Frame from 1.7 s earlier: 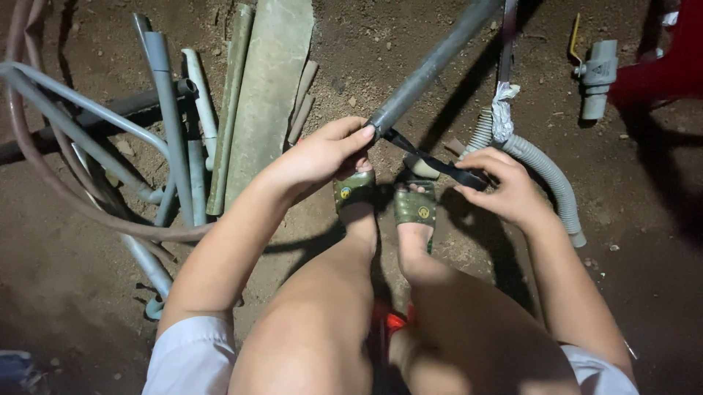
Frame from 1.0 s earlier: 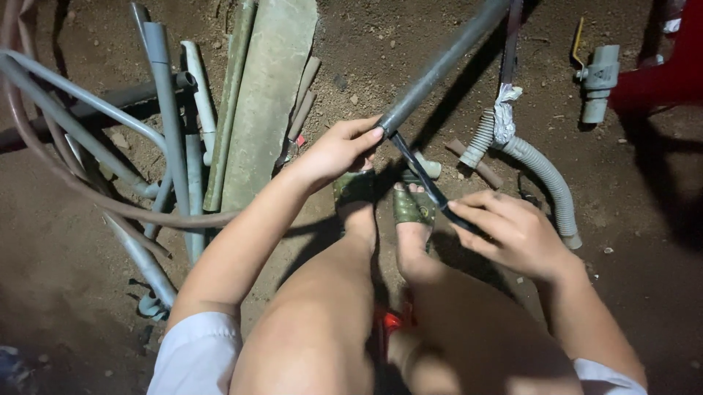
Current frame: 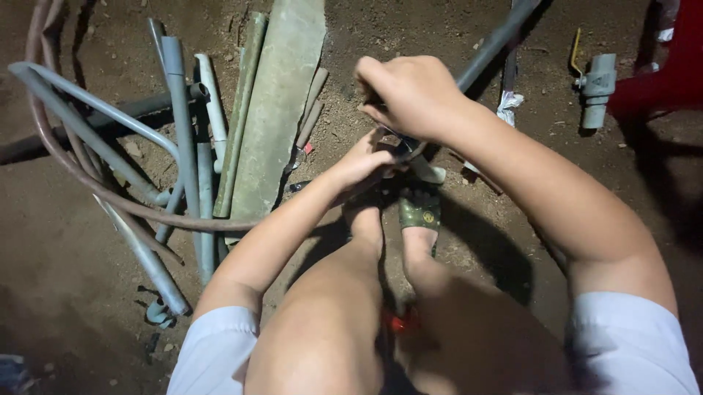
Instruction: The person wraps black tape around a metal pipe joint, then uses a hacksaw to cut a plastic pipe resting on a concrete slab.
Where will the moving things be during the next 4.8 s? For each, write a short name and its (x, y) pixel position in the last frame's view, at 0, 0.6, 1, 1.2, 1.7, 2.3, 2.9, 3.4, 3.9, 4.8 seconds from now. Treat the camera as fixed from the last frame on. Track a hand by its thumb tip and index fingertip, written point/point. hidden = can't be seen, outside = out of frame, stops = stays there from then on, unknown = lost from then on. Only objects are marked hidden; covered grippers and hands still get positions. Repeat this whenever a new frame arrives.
long gray metal pipe: (483, 57) (476, 66) (474, 71) (474, 73) (471, 75) (461, 76) (467, 80) (473, 75) (471, 78) (471, 69)
black tape roll: (373, 97) (366, 100) (388, 118) (397, 125) (407, 139) (419, 175) (423, 183) (390, 148) (380, 138) (427, 153)
long brown hose: (93, 187) (96, 187) (101, 187) (100, 182) (101, 179) (105, 178) (108, 193) stops
left hand: (395, 157)/(401, 135) (403, 137)/(408, 152) (407, 134)/(410, 150) (409, 137)/(408, 151) (411, 138)/(407, 151) (391, 104)/(406, 138) (399, 151)/(405, 150) (414, 172)/(396, 131) (393, 141)/(380, 137) (403, 107)/(405, 124)
right hand: (364, 109)/(369, 83) (361, 108)/(353, 88) (484, 97)/(488, 94) (419, 180)/(436, 141) (403, 166)/(388, 117) (415, 184)/(418, 164) (404, 182)/(414, 160) (385, 137)/(380, 108) (439, 142)/(431, 154) (416, 157)/(422, 153)

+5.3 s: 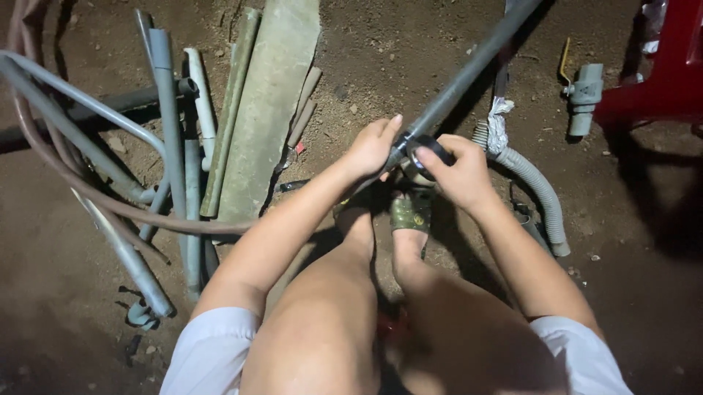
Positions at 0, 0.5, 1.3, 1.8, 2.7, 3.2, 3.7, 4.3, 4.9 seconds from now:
long gray metal pipe: (469, 71) (489, 61) (464, 79) (465, 85) (465, 71) (462, 64) (454, 64) (439, 64) (436, 58)
black tape roll: (429, 156) (409, 123) (393, 116) (395, 125) (441, 128) (422, 122) (396, 117) (380, 104) (388, 91)
hacksaw blade with wrapped handle: (502, 75) (502, 75) (502, 75) (502, 75) (502, 75) (502, 75) (502, 75) (532, 70) (527, 73)
long brown hose: (82, 189) (89, 193) (96, 193) (101, 187) (105, 187) (99, 189) (96, 183) (94, 168) (105, 168)
left hand: (398, 115)/(397, 131) (398, 137)/(403, 159) (402, 125)/(404, 156) (413, 123)/(408, 176) (421, 152)/(428, 106) (429, 145)/(409, 77) (416, 133)/(384, 99) (399, 123)/(372, 82) (397, 113)/(374, 57)
right hand: (421, 153)/(432, 163) (389, 94)/(396, 115) (482, 109)/(477, 124) (407, 120)/(401, 130) (457, 123)/(443, 138) (446, 120)/(436, 171) (439, 121)/(427, 128) (494, 104)/(531, 98) (525, 116)/(548, 119)

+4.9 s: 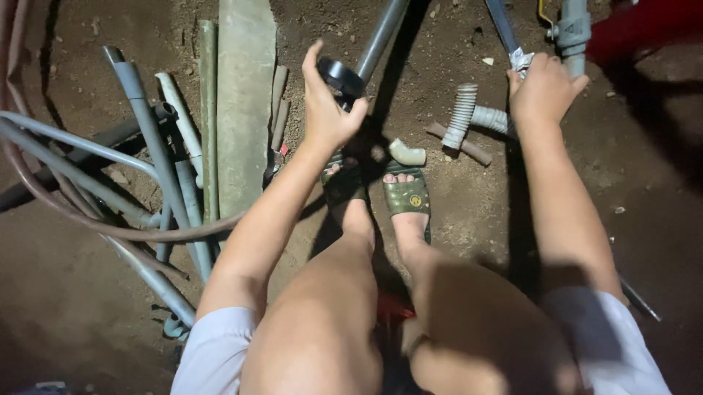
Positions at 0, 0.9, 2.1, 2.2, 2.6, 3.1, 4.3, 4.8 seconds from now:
long gray metal pipe: (383, 33) (356, 18) (350, 21) (349, 26) (345, 25) (360, 32) stops
black tape roll: (342, 78) (318, 29) (312, 36) (311, 35) (305, 35) (255, 26) (360, 89) (374, 103)
hacksaw blade with wrapped handle: (502, 24) (401, 40) (374, 104) (377, 107) (381, 117) (374, 55) (457, 29) (457, 29)
long brown hose: (68, 211) (59, 212) (74, 225) (77, 225) (81, 227) (70, 227) stops
left hand: (357, 99)/(318, 46) (347, 54)/outside (345, 56)/(277, 8) (342, 53)/(278, 10) (337, 53)/(269, 13) (277, 36)/outside (365, 100)/(370, 86) (378, 103)/(386, 109)
right hand: (509, 71)/(535, 71) (440, 112)/(438, 104) (420, 157)/(414, 165) (426, 165)/(418, 157) (438, 186)/(432, 189) (423, 130)/(424, 117) (365, 105)/(367, 98) (368, 139)/(371, 123)

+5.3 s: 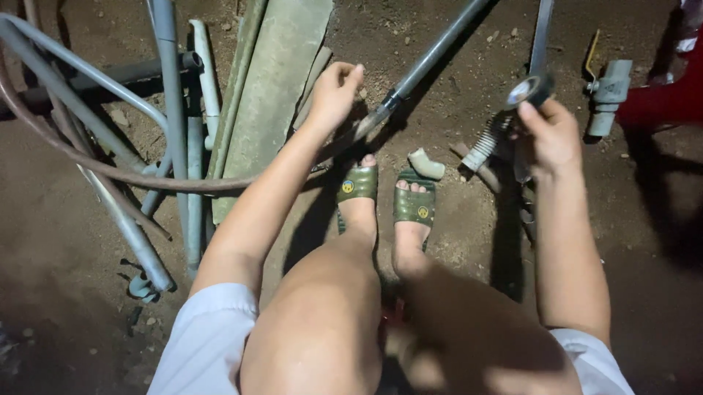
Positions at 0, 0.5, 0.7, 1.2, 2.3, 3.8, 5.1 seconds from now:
long gray metal pipe: (442, 46) (447, 34) (466, 18) (483, 25) (345, 41) (107, 9) outside
black tape roll: (529, 92) (568, 91) (571, 89) (565, 82) (536, 84) (541, 60) (541, 60)
hacksaw blade with wrapped handle: (542, 44) (542, 44) (542, 44) (542, 44) (542, 44) (542, 44) (410, 15)
greenish plastic pipe: (237, 88) (237, 88) (237, 88) (237, 88) (237, 88) hidden (267, 81)
long brown hose: (90, 162) (81, 163) (58, 154) (30, 135) (13, 190) (34, 250) (2, 97)
left hand: (361, 68)/(358, 74) (412, 93)/(395, 99) (406, 89)/(395, 105) (403, 137)/(387, 133) (115, 187)/(125, 186) (112, 63)/(94, 54) (265, 92)/(252, 89)
right hand: (520, 106)/(522, 98) (551, 94)/(554, 103) (553, 94)/(565, 92) (542, 98)/(558, 94) (521, 107)/(536, 87) (411, 109)/(441, 84) (447, 106)/(455, 128)

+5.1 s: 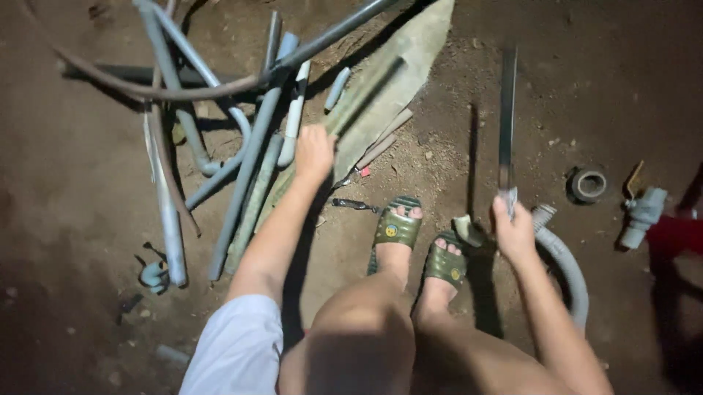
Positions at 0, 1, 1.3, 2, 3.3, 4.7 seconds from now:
long gray metal pipe: (351, 22) (351, 22) outside outside stops
hacksaw blade with wrapped handle: (507, 126) (459, 77) (437, 85) (461, 92) (397, 24) (392, 33)
greenish plastic pipe: (335, 126) (362, 139) (372, 161) (372, 161) (333, 122) (331, 124)
long brown hose: (110, 80) (110, 80) (85, 28) outside stops
left hand: (335, 136)/(323, 130) (346, 87)/(339, 55) (294, 18)/(289, 9) (378, 120)/(359, 115) (362, 107)/(358, 81) (361, 109)/(377, 79)
right hand: (496, 197)/(498, 217) (467, 151)/(474, 158) (448, 159)/(453, 165) (460, 166)/(463, 179) (423, 94)/(433, 97) (429, 101)/(436, 100)

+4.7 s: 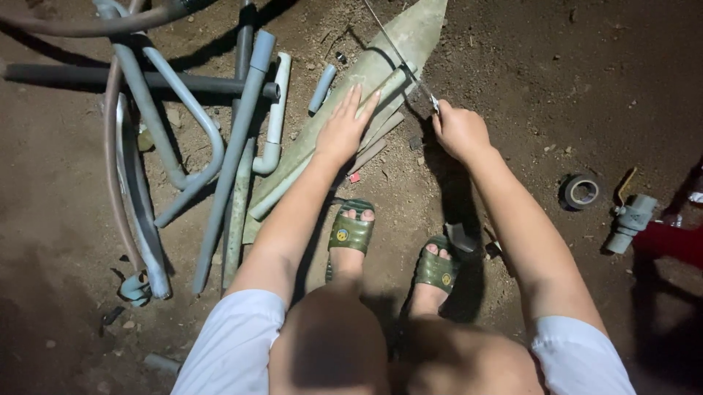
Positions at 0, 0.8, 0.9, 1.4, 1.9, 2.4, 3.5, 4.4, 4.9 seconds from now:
hacksaw blade with wrapped handle: (398, 53) (408, 71) (401, 64) (399, 52) (434, 109) (412, 70) (409, 71) (394, 56) (429, 91)
left hand: (362, 127)/(379, 95) (366, 121)/(359, 90) (366, 119)/(357, 90) (369, 125)/(366, 93) (368, 123)/(365, 93) (369, 126)/(362, 97) (372, 124)/(361, 96) (367, 117)/(353, 95) (369, 122)/(358, 98)
right hand: (436, 117)/(442, 115) (452, 138)/(458, 135) (446, 129)/(456, 127) (432, 120)/(438, 118) (475, 180)/(480, 176) (448, 137)/(458, 138) (447, 144)/(453, 142) (434, 121)/(442, 121) (481, 155)/(487, 154)

